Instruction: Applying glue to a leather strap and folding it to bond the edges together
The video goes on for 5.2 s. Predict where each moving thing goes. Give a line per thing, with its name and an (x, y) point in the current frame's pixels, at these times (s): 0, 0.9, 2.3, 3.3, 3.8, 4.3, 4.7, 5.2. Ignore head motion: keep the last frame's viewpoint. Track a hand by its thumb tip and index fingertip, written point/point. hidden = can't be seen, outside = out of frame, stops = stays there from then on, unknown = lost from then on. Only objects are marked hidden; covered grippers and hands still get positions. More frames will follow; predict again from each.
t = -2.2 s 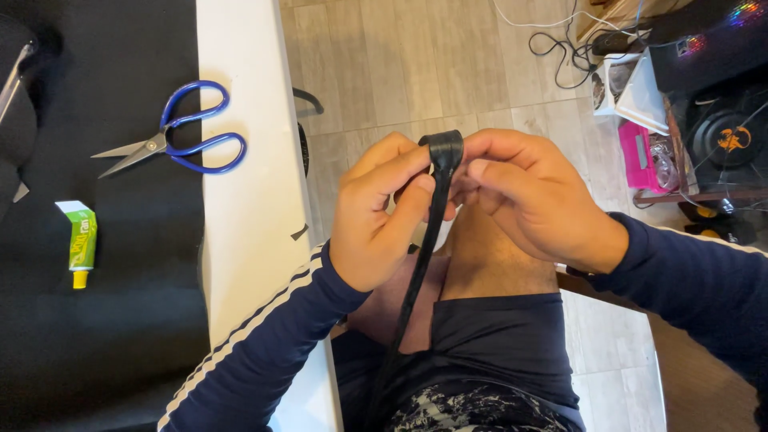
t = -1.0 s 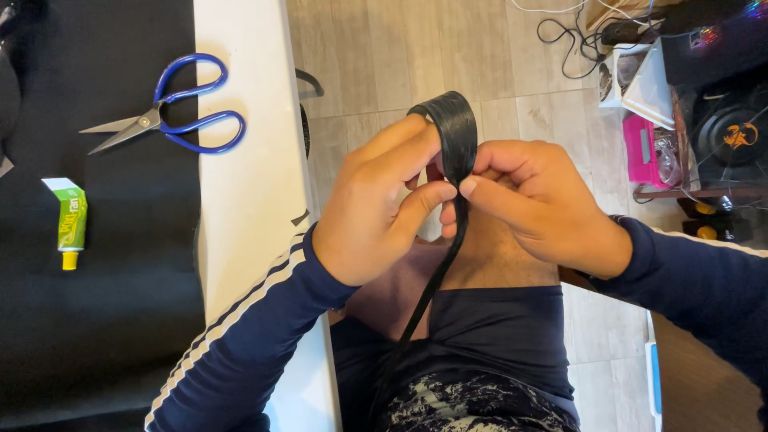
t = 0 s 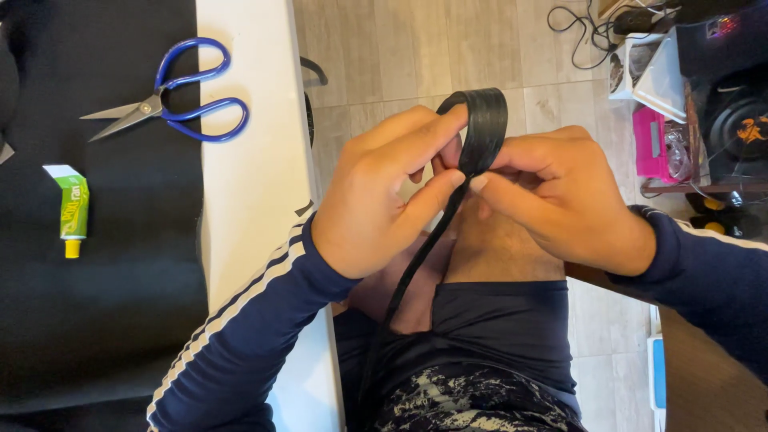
black leather strap, partly folded lengthwise: (475, 162) (472, 161) (475, 160) (471, 162) (469, 169) (470, 170) (468, 171) (463, 178)
left hand: (455, 165)/(473, 120) (452, 164)/(475, 137) (461, 169)/(470, 162) (459, 168)/(450, 179) (457, 177)/(436, 193) (453, 181)/(442, 189) (452, 182)/(435, 191) (443, 196)/(433, 203)
right hand: (471, 177)/(465, 186) (480, 161)/(476, 149) (470, 165)/(467, 162) (467, 176)/(457, 172) (470, 177)/(471, 177) (475, 176)/(475, 181) (468, 173)/(468, 175) (462, 182)/(457, 180)

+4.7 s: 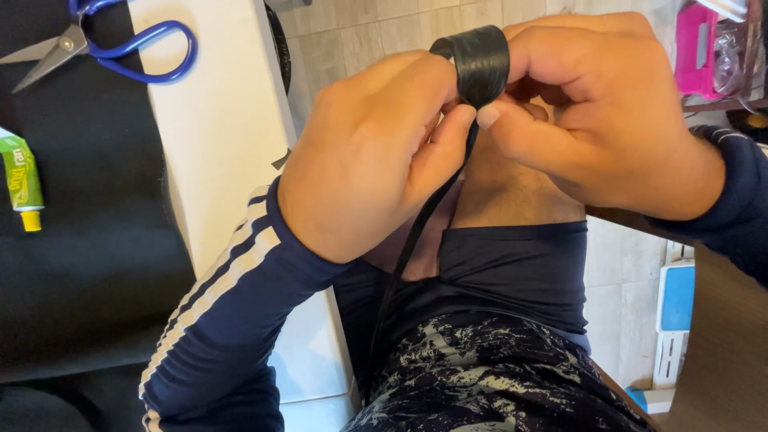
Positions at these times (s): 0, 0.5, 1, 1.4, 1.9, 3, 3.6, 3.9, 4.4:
black leather strap, partly folded lengthwise: (480, 92) (472, 103) (471, 113) (471, 109) (487, 109) (483, 78) (482, 84) (465, 92) (458, 73)
left hand: (457, 110)/(434, 123) (446, 130)/(433, 141) (458, 135)/(423, 152) (450, 131)/(404, 149) (470, 136)/(427, 154) (459, 127)/(419, 151) (460, 110)/(418, 138) (449, 120)/(425, 149) (452, 112)/(414, 144)
right hand: (479, 95)/(479, 99) (471, 109)/(465, 107) (477, 117)/(486, 128) (461, 136)/(474, 124) (499, 134)/(496, 135) (479, 111)/(482, 109) (474, 109)/(474, 117) (478, 118)/(477, 117) (463, 93)/(482, 100)

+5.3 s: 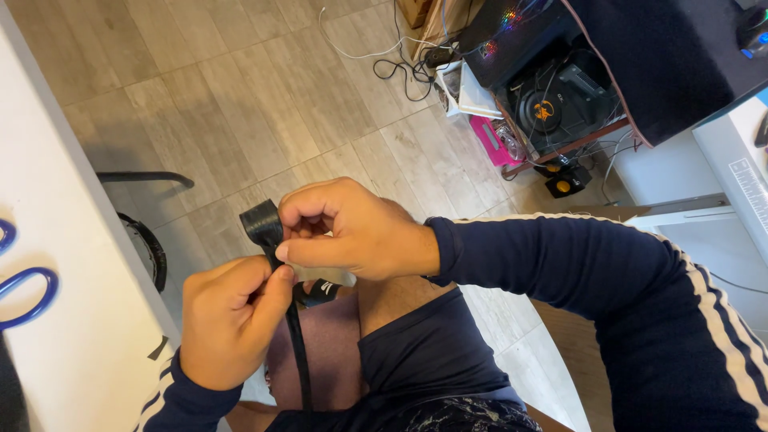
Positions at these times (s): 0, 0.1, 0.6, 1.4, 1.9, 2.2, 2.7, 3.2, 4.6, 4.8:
black leather strap, partly folded lengthwise: (269, 240) (271, 240) (273, 239) (276, 245) (266, 239) (274, 237) (275, 239) (277, 240) (276, 235) (272, 213)
left hand: (285, 266)/(256, 309) (298, 270)/(258, 307) (286, 264)/(269, 299) (248, 248)/(267, 226) (256, 246)/(254, 216) (263, 243)/(248, 202) (258, 246)/(262, 224) (265, 253)/(271, 246) (270, 243)/(237, 197) (276, 230)/(234, 182)
right hand: (278, 252)/(304, 250) (278, 249)/(303, 247) (282, 251)/(303, 249) (282, 257)/(286, 260) (280, 259)/(281, 255) (284, 259)/(283, 249) (285, 248)/(283, 238) (291, 245)/(288, 237) (285, 240)/(273, 221) (271, 229)/(241, 189)

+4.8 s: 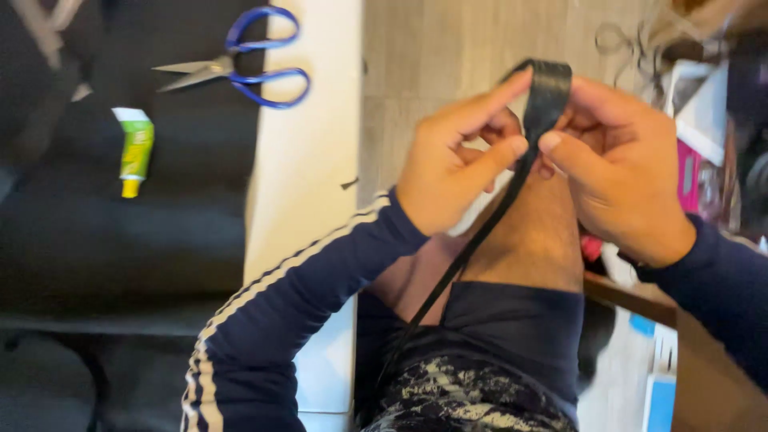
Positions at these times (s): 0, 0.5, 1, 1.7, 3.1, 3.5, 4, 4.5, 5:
black leather strap, partly folded lengthwise: (539, 122) (497, 120) (371, 213) (375, 262) (350, 290) (344, 282) (345, 291) (349, 288) (364, 281)
left hand: (523, 141)/(528, 75) outside outside (335, 264)/(342, 266) (359, 308)/(357, 308) (344, 301)/(345, 288) (350, 305)/(350, 290) (359, 307)/(360, 294) (368, 310)/(370, 321)
right hand: (535, 136)/(525, 85) (501, 160)/(506, 89) (379, 256)/(372, 221) (380, 280)/(375, 268) (369, 320)/(375, 311) (376, 315)/(378, 309) (377, 323)/(374, 314) (379, 317)/(381, 316) (378, 310)/(382, 303)

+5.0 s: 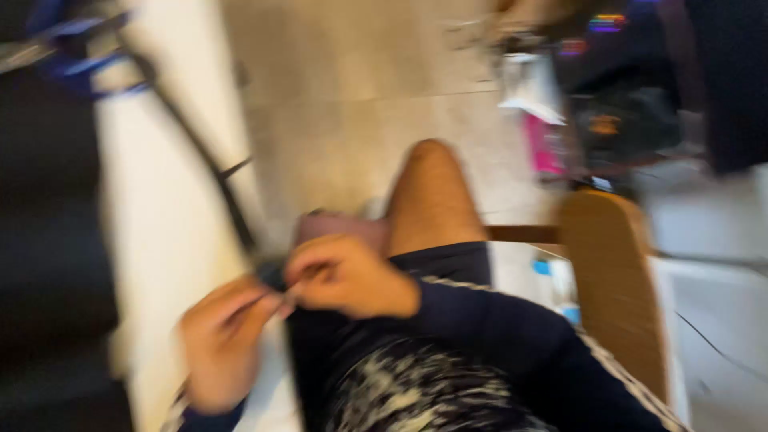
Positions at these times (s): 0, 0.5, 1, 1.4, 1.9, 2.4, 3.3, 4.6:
black leather strap, partly folded lengthwise: (266, 271) (273, 273) (273, 280) (282, 290) (289, 288) (283, 290) (292, 287) (297, 299)
left hand: (277, 299)/(282, 312) (279, 300)/(274, 299) (275, 300)/(271, 319) (287, 314)/(265, 345) (293, 312)/(273, 342) (282, 310)/(271, 333) (279, 314)/(271, 330) (296, 330)/(270, 359)
right hand: (288, 298)/(292, 291) (280, 301)/(292, 306) (282, 300)/(291, 297) (290, 318)/(303, 313) (296, 319)/(307, 312) (289, 313)/(293, 305) (302, 309)/(307, 303) (303, 323)/(314, 321)

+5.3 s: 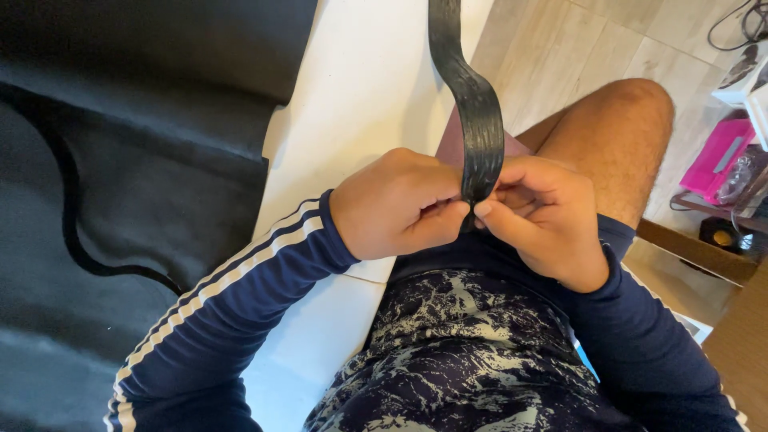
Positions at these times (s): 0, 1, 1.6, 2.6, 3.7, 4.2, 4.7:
black leather strap, partly folded lengthwise: (480, 178) (471, 177) (463, 170) (477, 172) (476, 171) (474, 173) (431, 167)
left hand: (474, 204)/(434, 217) (470, 206)/(425, 220) (466, 197)/(420, 213) (469, 203)/(429, 221) (472, 194)/(430, 217) (475, 201)/(431, 222) (439, 213)/(409, 223)
right hand: (477, 203)/(479, 195) (472, 198)/(481, 193) (464, 205)/(471, 195) (470, 212)/(485, 223) (457, 221)/(481, 237) (454, 231)/(474, 229) (473, 203)/(467, 191)

